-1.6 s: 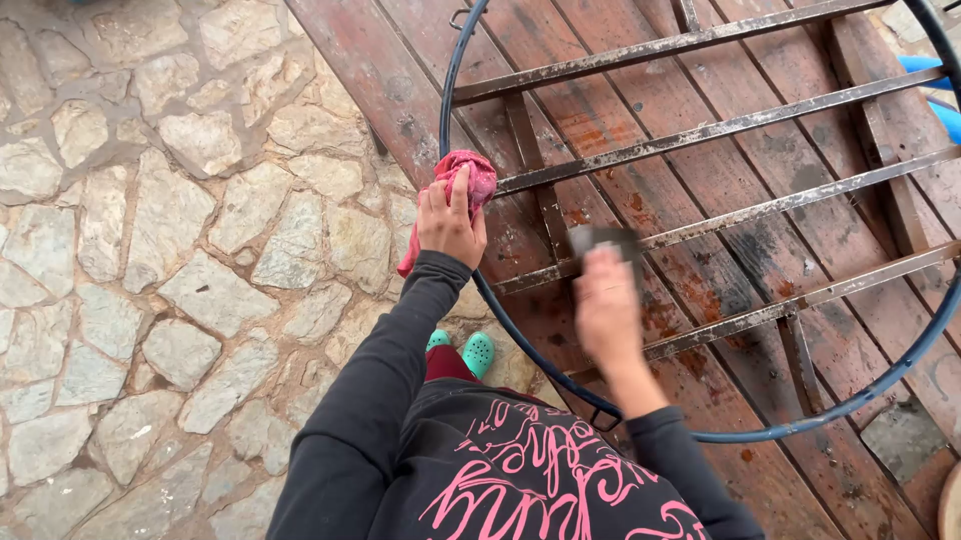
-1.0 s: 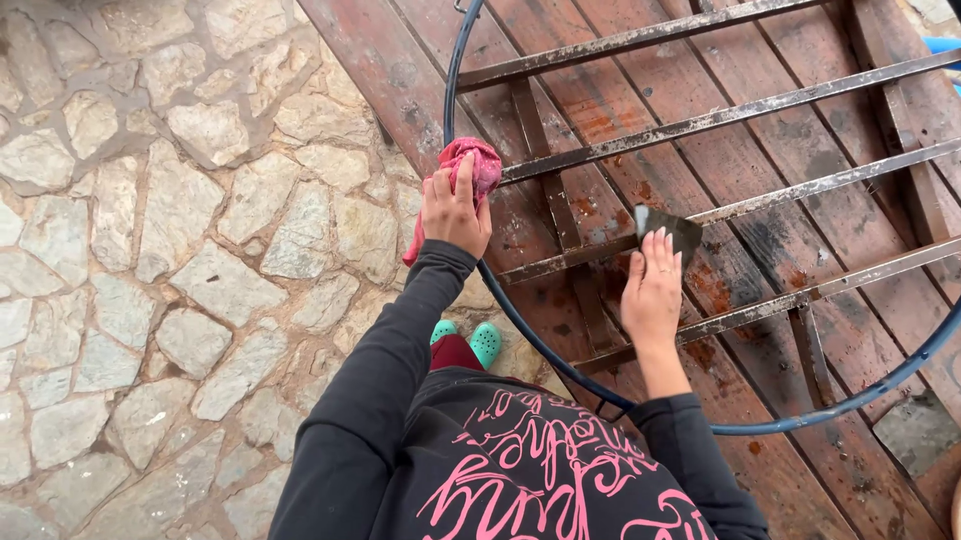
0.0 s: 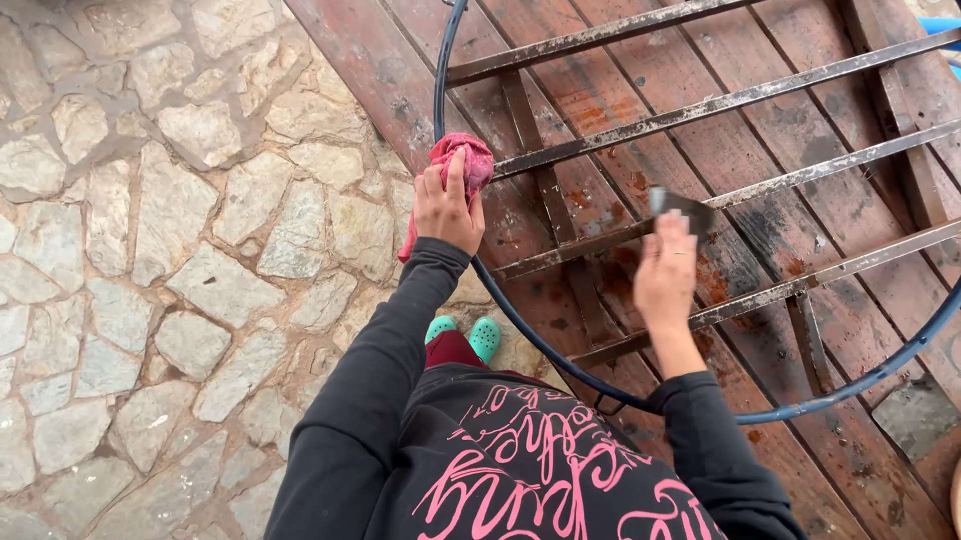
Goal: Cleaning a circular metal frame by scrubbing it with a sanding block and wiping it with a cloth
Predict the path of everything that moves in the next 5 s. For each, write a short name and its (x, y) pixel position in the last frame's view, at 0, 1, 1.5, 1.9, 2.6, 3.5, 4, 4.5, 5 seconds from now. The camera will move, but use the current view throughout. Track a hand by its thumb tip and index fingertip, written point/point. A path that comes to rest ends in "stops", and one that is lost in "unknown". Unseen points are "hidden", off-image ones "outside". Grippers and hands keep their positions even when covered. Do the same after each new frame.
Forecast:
pink cloth: (458, 165) (463, 166) (499, 253) (563, 224) (648, 173) (701, 119) (452, 306) (335, 148) (445, 121)
dark sandpaper sheet: (680, 214) (542, 261) (745, 306) (781, 383) (846, 525) hidden hidden outside (523, 146)
left hand: (475, 189)/(461, 150) (478, 188)/(464, 150) (556, 286)/(584, 248) (646, 245)/(689, 222) (783, 194)/(831, 177) (695, 101)/(688, 45) (380, 309)/(340, 293) (351, 100)/(302, 66) (466, 137)/(421, 100)
right hand: (651, 239)/(664, 213) (534, 297)/(530, 266) (769, 326)/(737, 319) (804, 426)/(766, 447) outside/(863, 535) unknown

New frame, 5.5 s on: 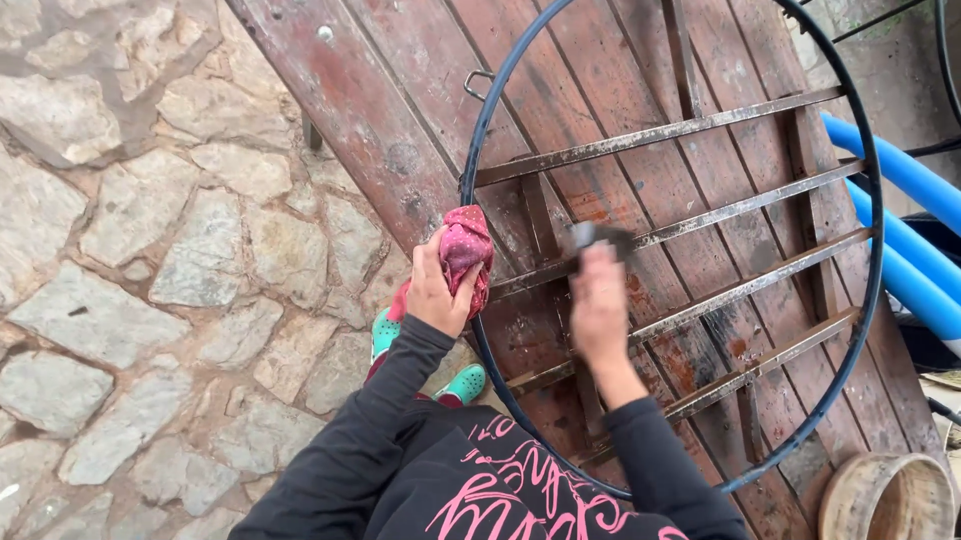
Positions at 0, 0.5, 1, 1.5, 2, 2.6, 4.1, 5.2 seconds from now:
dark sandpaper sheet: (599, 247) (573, 256) (560, 266) (518, 284) (608, 246) (540, 276) (541, 275) (530, 283)
left hand: (480, 268)/(443, 229) (480, 267)/(447, 227) (453, 252)/(439, 226) (447, 245)/(441, 226) stops
right hand: (575, 280)/(585, 249) (546, 294)/(554, 260) (536, 308)/(538, 273) (492, 331)/(496, 293) (587, 279)/(591, 248) (525, 328)/(526, 287) (525, 323)/(527, 284) (522, 319)/(529, 284)

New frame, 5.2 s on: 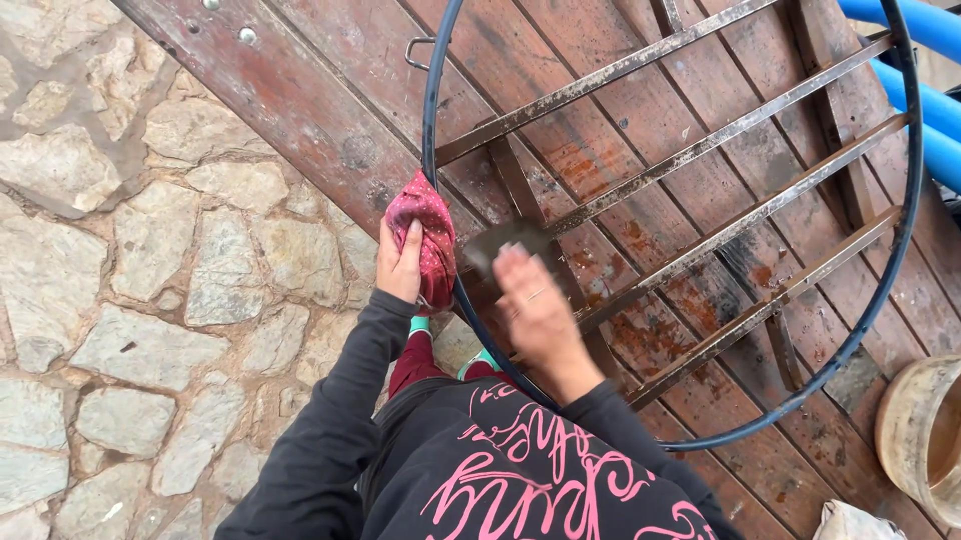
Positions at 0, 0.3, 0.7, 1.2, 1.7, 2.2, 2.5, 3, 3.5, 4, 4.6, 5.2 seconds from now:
dark sandpaper sheet: (508, 251) (536, 238) (498, 255) (613, 192) (542, 224) (498, 252) (528, 244) (530, 222) (614, 201) (513, 250) (571, 214) (540, 211)
right hand: (505, 289)/(507, 252) (515, 286)/(516, 253) (478, 308)/(477, 270) (587, 224)/(595, 189) (530, 273)/(528, 241) (495, 299)/(492, 262) (507, 295)/(508, 256) (517, 268)/(515, 235) (587, 233)/(597, 201) (497, 302)/(496, 263) (543, 260)/(551, 224) (525, 253)/(528, 219)

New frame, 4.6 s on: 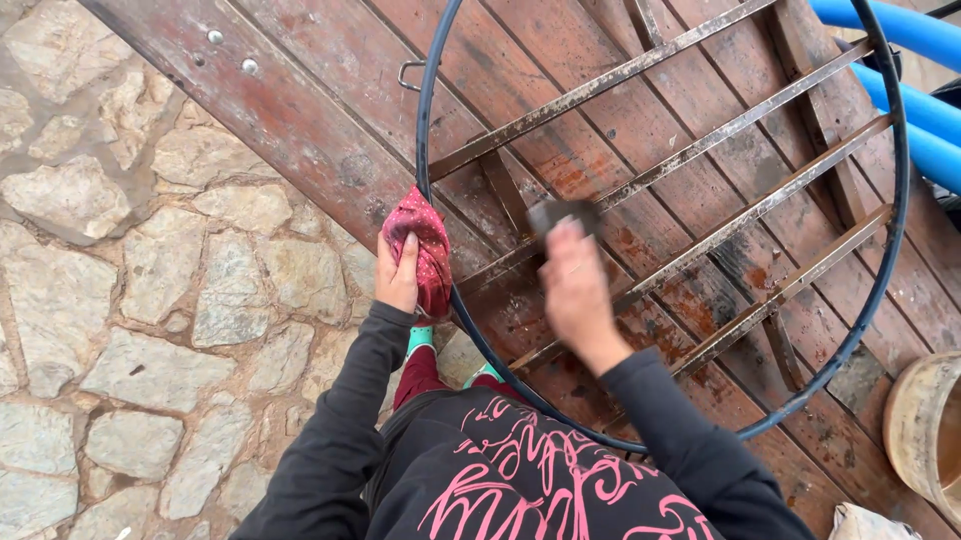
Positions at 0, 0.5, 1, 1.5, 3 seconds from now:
pink cloth: (420, 247) (419, 243) (420, 246) (420, 245) (503, 234)
dark sandpaper sheet: (565, 222) (535, 220) (588, 216) (499, 262) (737, 334)
left hand: (410, 235)/(406, 221) (408, 237)/(403, 221) (407, 237)/(403, 222) (411, 239)/(405, 224) (613, 199)/(623, 170)
right hand: (540, 267)/(546, 233) (521, 262)/(523, 228) (566, 252)/(570, 217) (489, 310)/(486, 273) (784, 368)/(750, 348)

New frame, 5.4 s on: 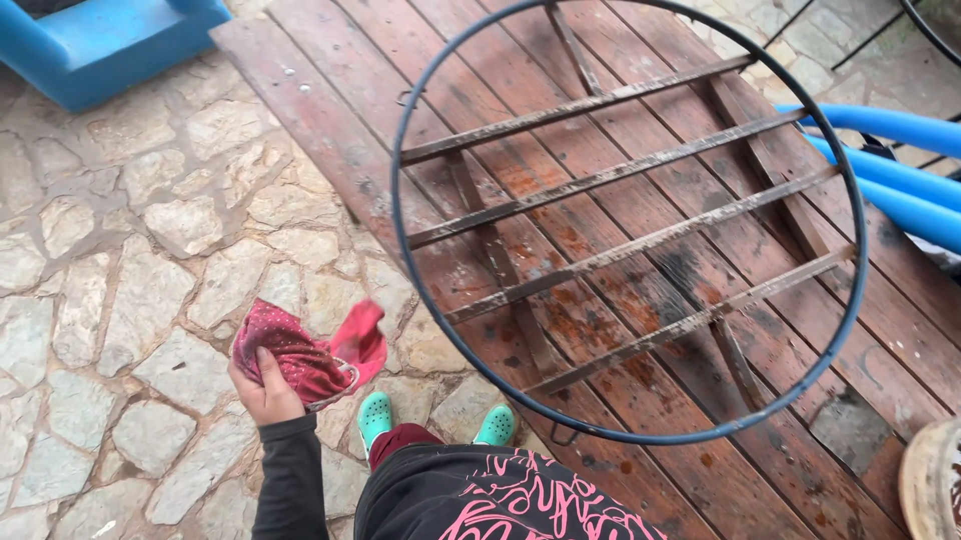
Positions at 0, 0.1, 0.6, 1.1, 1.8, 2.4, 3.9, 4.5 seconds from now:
pink cloth: (308, 357) (268, 365) (111, 380) (182, 370) (244, 308) (219, 296) (322, 101) (329, 104)
dark sandpaper sheet: hidden hidden (603, 149) (437, 139) (474, 126) (470, 125) (445, 140) (436, 151)
left hand: (258, 349)/(247, 342) (222, 353)/(211, 347) (53, 381)/(52, 380) (131, 359)/(123, 363) (215, 300)/(201, 299) (189, 291)/(183, 287) (337, 115)/(316, 82) (336, 118)/(318, 85)

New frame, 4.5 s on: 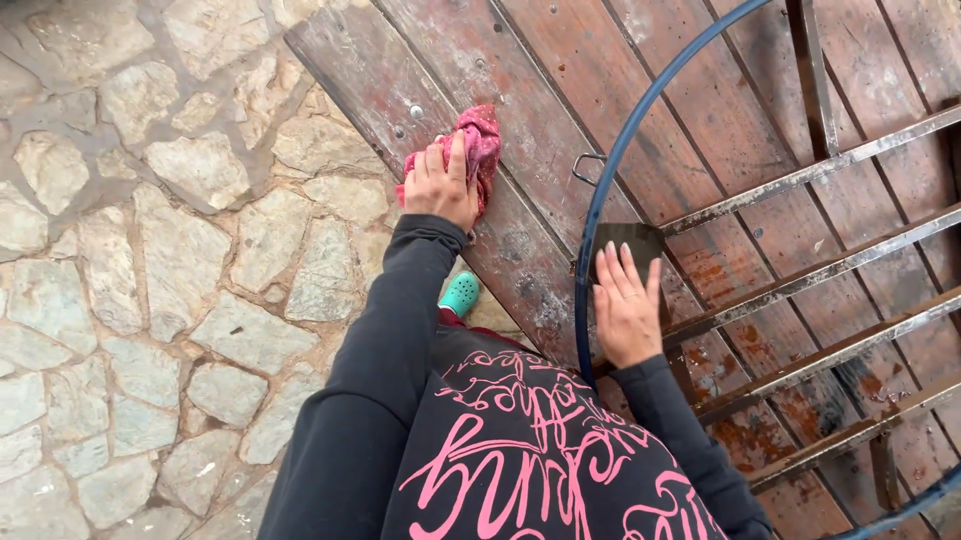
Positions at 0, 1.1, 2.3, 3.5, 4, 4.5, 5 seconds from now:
pink cloth: (468, 153) (461, 155) (467, 154) (440, 130) (464, 135) (464, 135) (481, 122)
dark sandpaper sheet: (628, 252) (633, 245) (650, 234) (619, 245) (747, 188) (741, 188) (673, 230)
left hand: (475, 168)/(456, 127) (474, 167)/(455, 127) (473, 163)/(455, 125) (510, 107)/(485, 61) (764, 348)/(783, 348) outside (484, 131)/(457, 144)
right hand: (605, 281)/(605, 244) (610, 282)/(611, 248) (633, 273)/(634, 238) (599, 277)/(600, 243) (712, 184)/(724, 167) (696, 195)/(704, 172) (633, 270)/(638, 237)

